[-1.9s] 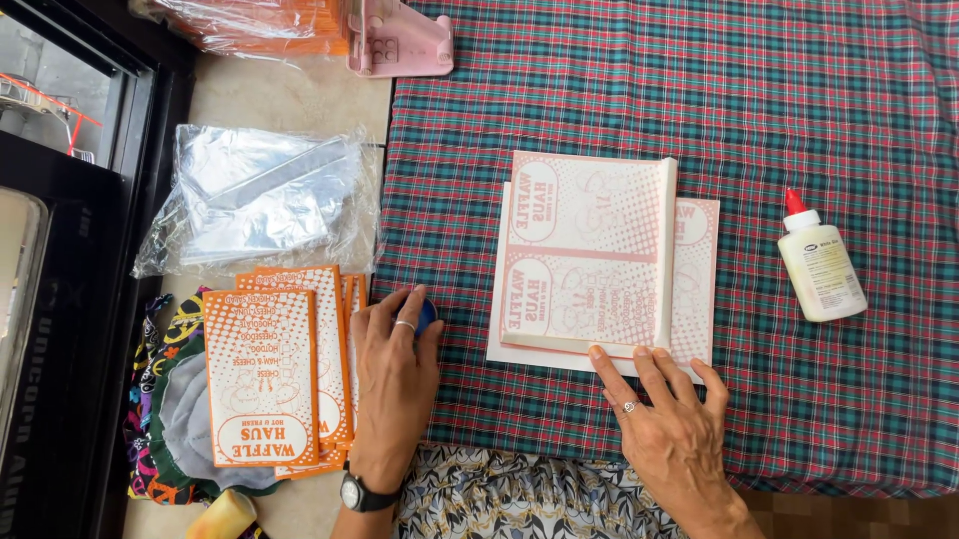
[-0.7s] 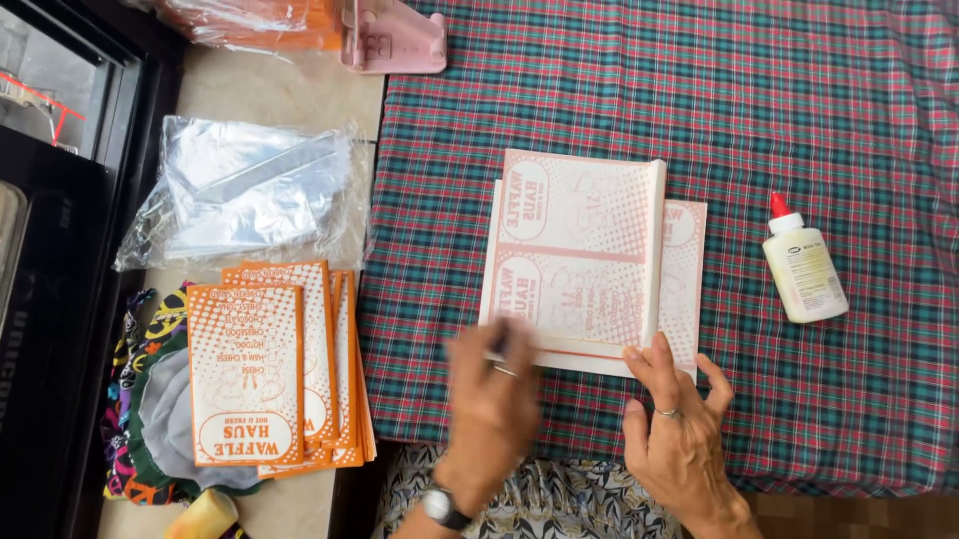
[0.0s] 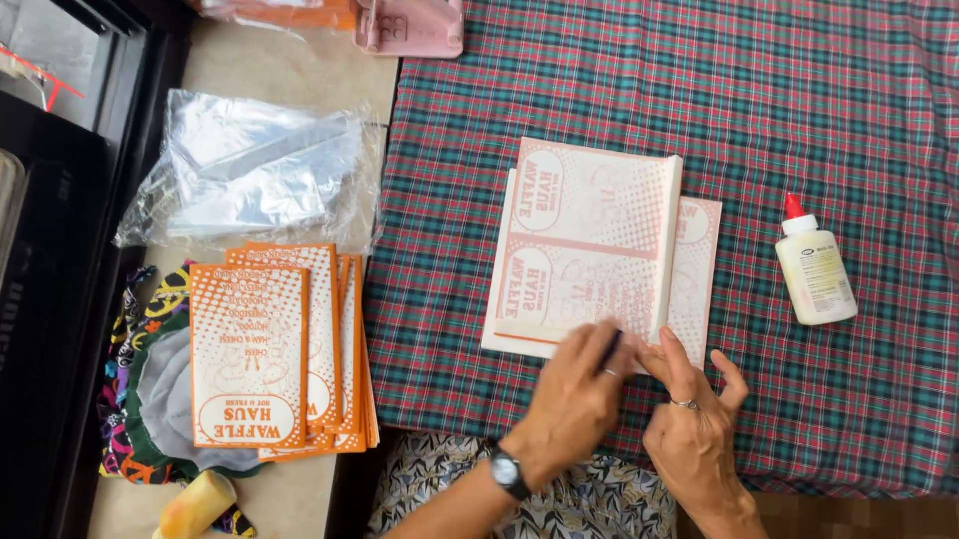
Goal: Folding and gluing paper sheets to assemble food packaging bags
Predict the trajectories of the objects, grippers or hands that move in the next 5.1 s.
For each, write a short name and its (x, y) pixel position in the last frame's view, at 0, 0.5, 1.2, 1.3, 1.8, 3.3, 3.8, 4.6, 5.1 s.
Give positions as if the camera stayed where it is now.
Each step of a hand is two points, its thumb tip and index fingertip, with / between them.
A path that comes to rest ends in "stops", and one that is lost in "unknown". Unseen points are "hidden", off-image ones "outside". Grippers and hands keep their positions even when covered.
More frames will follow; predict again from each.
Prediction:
small round blue container: (607, 350) (614, 368) (711, 361) (689, 364) (667, 341) (657, 168) stops
orange and white Waffle Haus paper bag sheet: (586, 246) (588, 247) (586, 244) (589, 245) (562, 259) (538, 326) (536, 351) (546, 362) (565, 372)
left hand: (611, 361)/(633, 334) (591, 372)/(622, 342) (579, 370)/(577, 337) (580, 368)/(579, 338) (606, 399)/(620, 377) (589, 335)/(600, 333) (584, 314)/(602, 288) (591, 318)/(599, 306) (584, 304)/(577, 310)
right hand: (685, 399)/(666, 337) (627, 388)/(623, 351) (684, 372)/(712, 357) (659, 369)/(685, 356) (639, 346)/(661, 328) (621, 340)/(625, 312) (614, 368)/(610, 338) (613, 424)/(626, 406) (647, 419)/(652, 416)

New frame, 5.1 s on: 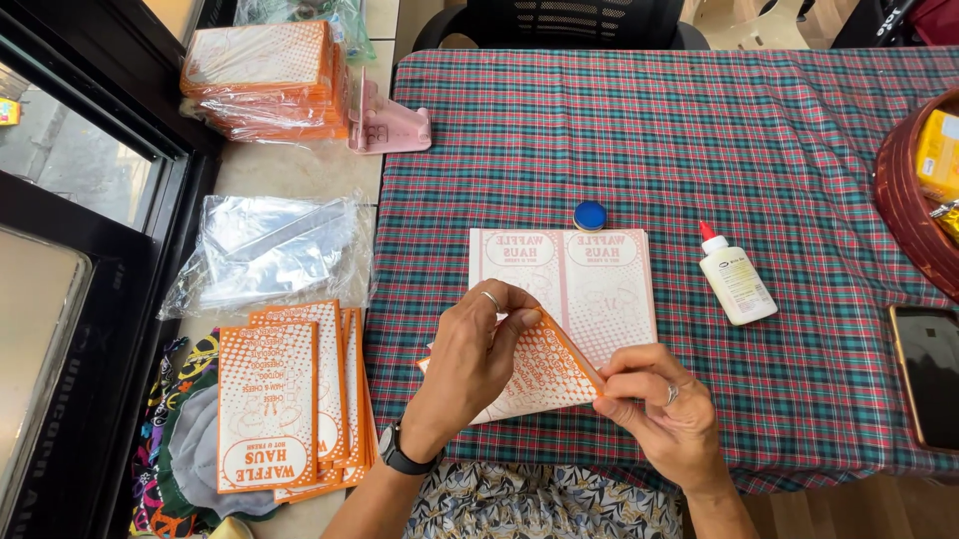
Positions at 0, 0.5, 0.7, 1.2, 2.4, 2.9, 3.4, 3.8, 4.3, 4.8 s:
small round blue container: (589, 216) (589, 216) (589, 216) (589, 216) (589, 216) (589, 216) (588, 214) (536, 350) (554, 356) (580, 325)
orange and white Waffle Haus paper bag sheet: (524, 367) (528, 373) (532, 373) (562, 336) (544, 298) stops
left hand: (528, 309)/(524, 315) (536, 327)/(536, 321) (537, 328)/(538, 322) (544, 298)/(564, 295) (519, 370)/(522, 358) (519, 352)/(517, 356) (523, 357)/(521, 364) (516, 352)/(518, 352) (512, 350)/(507, 360) (521, 358)/(559, 350)
right hand: (598, 402)/(599, 397) (607, 400)/(606, 388) (608, 402)/(608, 393) (624, 359)/(648, 325) (579, 368)/(570, 356) (581, 370)/(572, 362) (579, 231)/(591, 218) (529, 362)/(527, 338) (539, 373)/(549, 341) (567, 339)/(579, 312)

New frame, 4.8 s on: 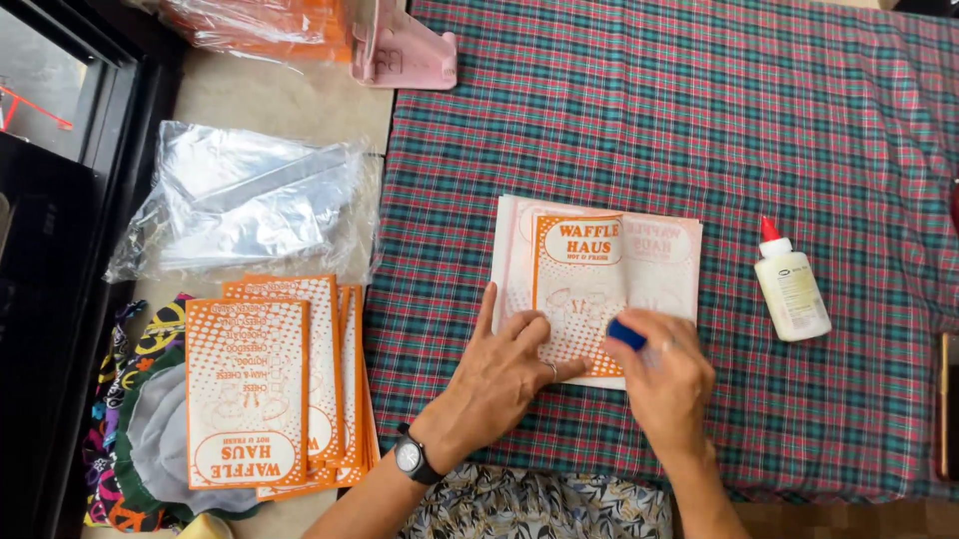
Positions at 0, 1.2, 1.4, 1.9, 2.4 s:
small round blue container: (625, 335) (600, 381) (681, 342) (616, 212) (715, 368)
orange and white Waffle Haus paper bag sheet: (578, 295) (579, 300) (580, 297) (582, 294) (606, 328)
left hand: (548, 362)/(592, 358) (531, 355)/(564, 355) (550, 360)/(565, 370) (541, 368)/(562, 370) (585, 447)/(586, 395)
right hand: (602, 345)/(622, 318) (575, 395)/(595, 359) (657, 348)/(678, 327) (589, 221)/(609, 202) (690, 359)/(714, 345)

